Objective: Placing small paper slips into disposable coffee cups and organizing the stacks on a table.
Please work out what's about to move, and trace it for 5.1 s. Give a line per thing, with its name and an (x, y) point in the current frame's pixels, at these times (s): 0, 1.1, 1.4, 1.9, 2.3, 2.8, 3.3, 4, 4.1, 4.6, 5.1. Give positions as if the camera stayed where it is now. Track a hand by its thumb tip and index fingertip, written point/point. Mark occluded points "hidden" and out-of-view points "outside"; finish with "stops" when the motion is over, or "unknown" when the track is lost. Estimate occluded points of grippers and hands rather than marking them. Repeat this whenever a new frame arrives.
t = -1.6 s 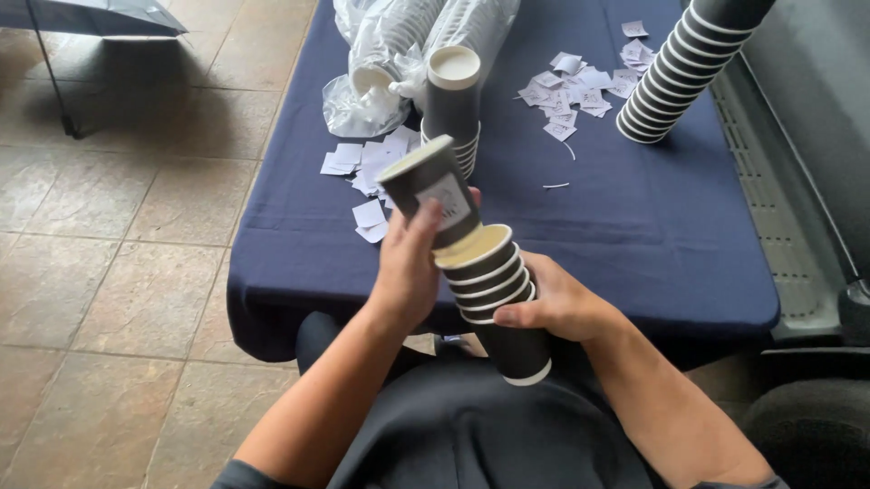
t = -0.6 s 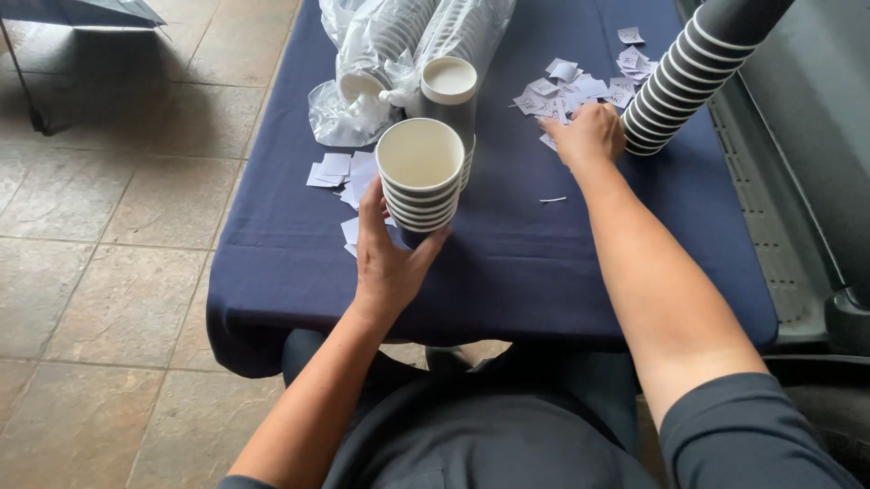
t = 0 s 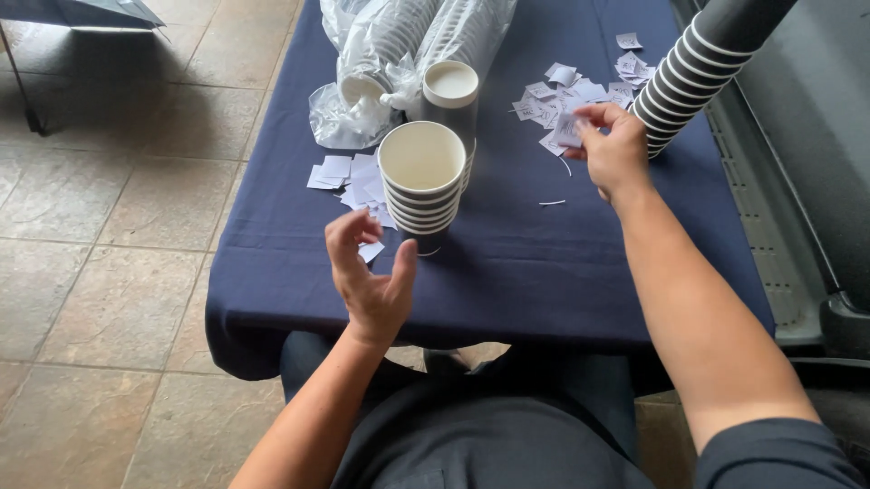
white square logo sticker: (570, 130) (498, 240) (498, 242) (496, 244) (498, 245) (500, 244) (499, 245) (485, 255) (490, 260) (528, 221) (496, 242)
left hand: (417, 241)/(372, 214) (481, 250)/(485, 251) (484, 260)/(486, 252) (487, 261)/(485, 251) (489, 258)/(486, 249) (486, 258)/(485, 249) (486, 261)/(484, 252) (483, 264)/(484, 259) (483, 269)/(485, 263) (349, 245)/(348, 245) (438, 289)/(452, 258)
right hand: (576, 120)/(574, 112) (484, 260)/(485, 255) (485, 262)/(489, 257) (490, 266)/(488, 257) (490, 266)/(487, 257) (492, 264)/(489, 258) (492, 265)/(490, 258) (488, 267)/(489, 261) (492, 264)/(493, 262) (552, 222)/(550, 220) (516, 249)/(512, 251)

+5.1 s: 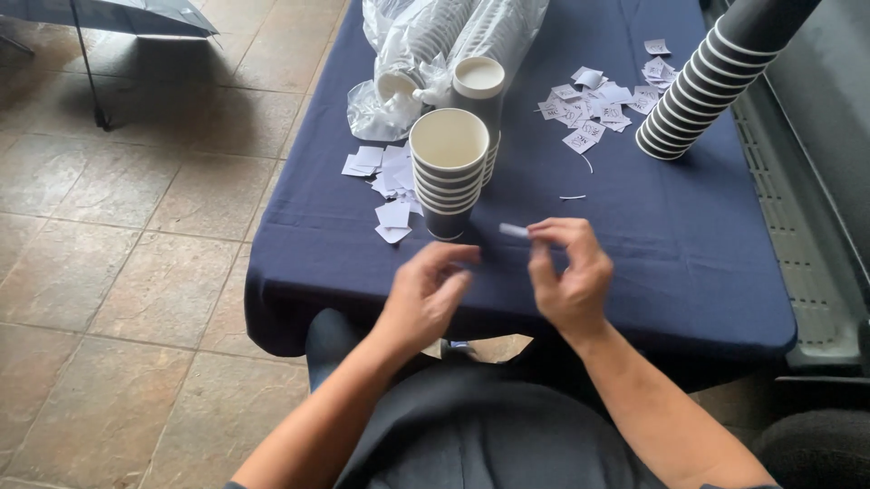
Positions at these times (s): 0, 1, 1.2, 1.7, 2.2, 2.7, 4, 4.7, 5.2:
short stack of black paper cups: (449, 175) (449, 174) (444, 176) (462, 200) (476, 206) (476, 199) (471, 204) (479, 208) (488, 214)
black paper cup with label: (450, 144) (450, 144) (444, 126) (453, 130) (472, 136) (480, 130) (475, 137) (487, 141) (502, 147)
black paper cup with label: (447, 225) (448, 221) (447, 228) (468, 242) (477, 248) (473, 243) (468, 248) (472, 253) (477, 260)
white square logo sticker: (515, 231) (527, 231) (537, 228) (549, 225) (554, 228) (524, 244) (487, 249) (487, 254) (486, 263)
left hand: (459, 274)/(473, 246) (470, 226)/(424, 176) (477, 215)/(443, 182) (454, 213)/(475, 206) (476, 232)/(476, 204) (465, 214)/(473, 206) (450, 213)/(473, 208) (454, 219)/(478, 210) (461, 228)/(485, 222)
right hand: (534, 238)/(530, 240) (542, 236)/(543, 232) (547, 235)/(551, 231) (558, 230)/(562, 226) (564, 232)/(567, 228) (537, 246)/(541, 238) (499, 254)/(523, 214) (492, 253)/(515, 215) (475, 238)/(483, 210)

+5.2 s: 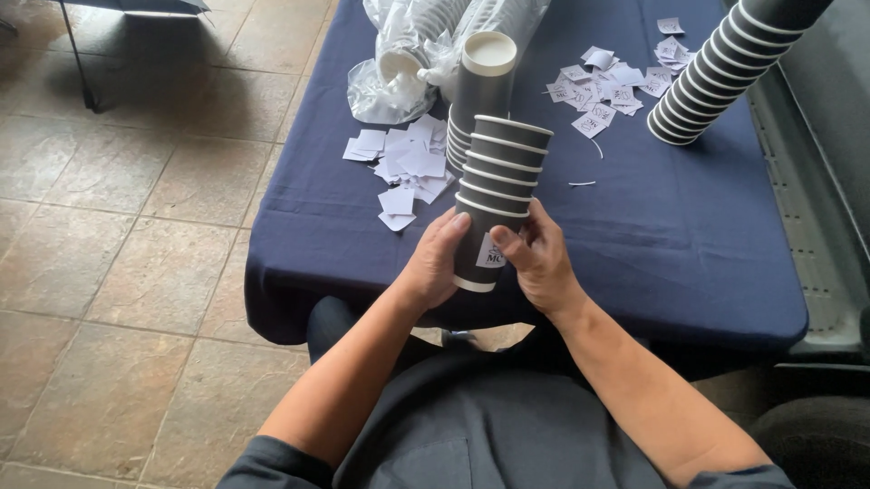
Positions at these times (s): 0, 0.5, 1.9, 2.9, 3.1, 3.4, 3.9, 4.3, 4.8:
short stack of black paper cups: (496, 201) (497, 203) (496, 310) (459, 168) stops
black paper cup with label: (484, 249) (484, 249) (437, 205) (462, 139) (463, 136) stops
white square logo sticker: (493, 251) (494, 253) (466, 210) hidden hidden hidden hidden hidden hidden
white square logo sticker: hidden hidden hidden hidden hidden hidden hidden (592, 58) (555, 200)
left hand: (467, 216)/(492, 210) (469, 212)/(494, 214) (448, 217)/(446, 174) (471, 221)/(420, 155) (469, 221)/(421, 157) (468, 220)/(415, 154) (468, 219)/(416, 156) (457, 215)/(411, 171) (518, 230)/(524, 232)
right hand: (482, 226)/(491, 196) (482, 260)/(498, 206) (483, 335)/(468, 280) (584, 88)/(575, 63) (574, 88)/(571, 83) (573, 93)/(567, 76) (572, 88)/(570, 74) (585, 63)/(585, 67) (565, 212)/(562, 213)

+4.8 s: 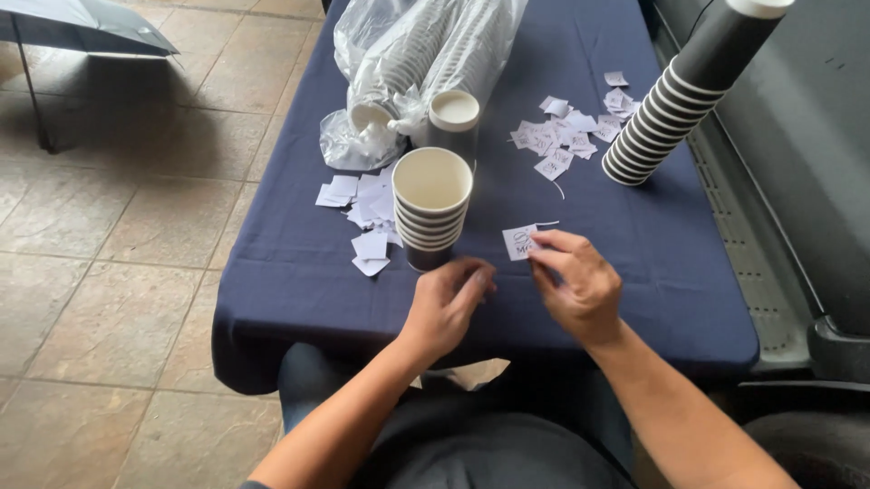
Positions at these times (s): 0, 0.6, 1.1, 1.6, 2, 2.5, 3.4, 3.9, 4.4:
white square logo sticker: (521, 242) (508, 260) (513, 262) (513, 263) (515, 262) (512, 262) (518, 270) (516, 282) (541, 256)
left hand: (487, 271)/(494, 272) (499, 262)/(505, 266) (509, 273)/(512, 268) (510, 276)/(510, 271) (508, 278)/(510, 273) (510, 276)/(510, 271) (506, 282)/(508, 277) (502, 295)/(505, 290) (341, 248)/(343, 245)
right hand: (531, 253)/(528, 254) (505, 273)/(507, 270) (512, 278)/(515, 270) (511, 280)/(514, 272) (512, 280)/(514, 275) (511, 280)/(512, 273) (507, 282)/(509, 275) (529, 274)/(527, 280) (564, 256)/(559, 258)

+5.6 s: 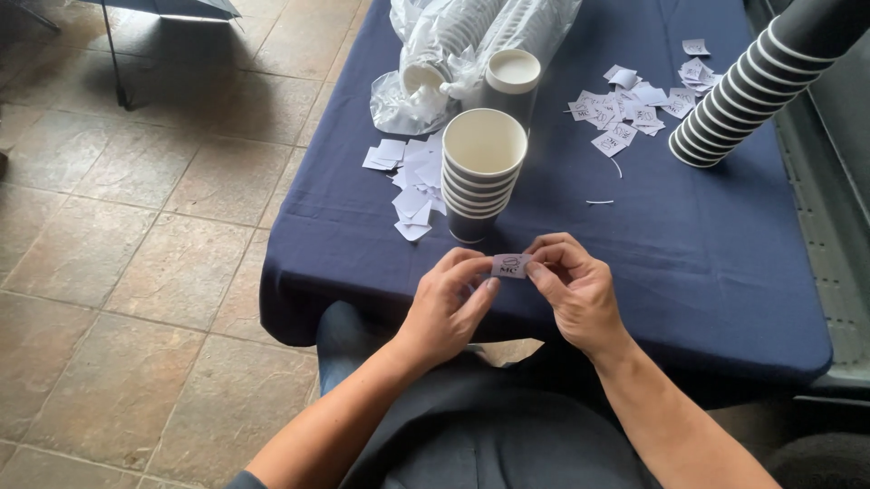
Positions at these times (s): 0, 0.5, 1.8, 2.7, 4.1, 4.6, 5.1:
short stack of black paper cups: (480, 177) (487, 172) (498, 189) (505, 199) (506, 207) (526, 211) (539, 218)
black paper cup with label: (484, 145) (492, 142) (503, 119) (513, 129) (515, 140) (549, 146) (567, 161)
white square logo sticker: (510, 266) (555, 232) (568, 221) (513, 251) (512, 248) (509, 258) (504, 264)
left hand: (494, 280)/(499, 258) (515, 226)/(453, 170) (471, 203)/(496, 197) (479, 206)/(503, 218) (514, 248)/(494, 200) (505, 235)/(509, 212) (536, 266)/(514, 206)
right hand: (529, 262)/(530, 265) (573, 242)/(573, 239) (588, 248)/(587, 233) (530, 250)/(530, 256) (517, 248)/(530, 250) (520, 244)/(531, 207) (533, 247)/(544, 213)

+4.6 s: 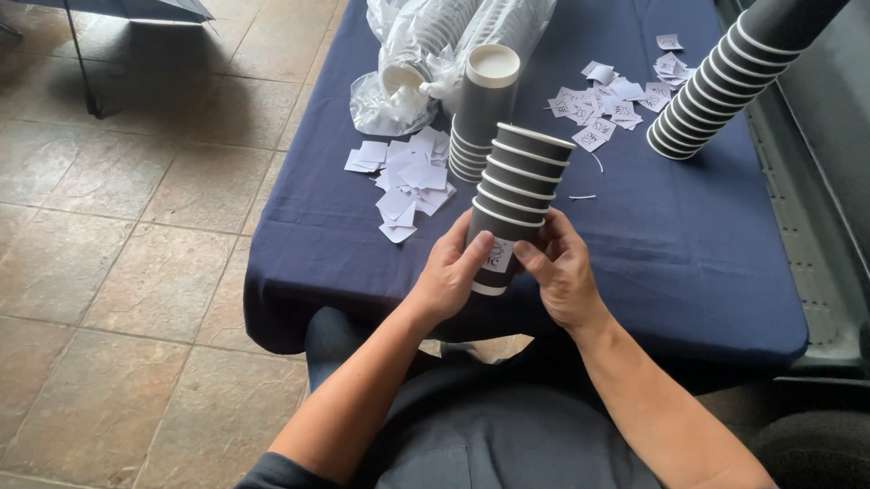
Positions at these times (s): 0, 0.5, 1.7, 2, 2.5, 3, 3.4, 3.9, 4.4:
short stack of black paper cups: (513, 206) (525, 213) (496, 206) (437, 182) (436, 175) stops
black paper cup with label: (533, 141) (551, 156) hidden hidden hidden hidden hidden hidden hidden
white square logo sticker: hidden hidden hidden hidden hidden (605, 100) (546, 238) (540, 225) (535, 223)
left hand: (493, 232)/(496, 208) (524, 261)/(500, 202) (512, 251)/(453, 148) (472, 221)/(402, 150) (438, 247)/(365, 187) (422, 256)/(416, 237) (533, 248)/(528, 242) (519, 228)/(521, 233) (523, 233)/(526, 236)
right hand: (508, 240)/(517, 203) (521, 242)/(530, 208) (466, 268)/(497, 199) (527, 193)/(518, 147) (553, 113)/(575, 102) (596, 116)/(604, 89) (550, 232)/(554, 219) (545, 230)/(564, 213) (528, 241)/(531, 232)

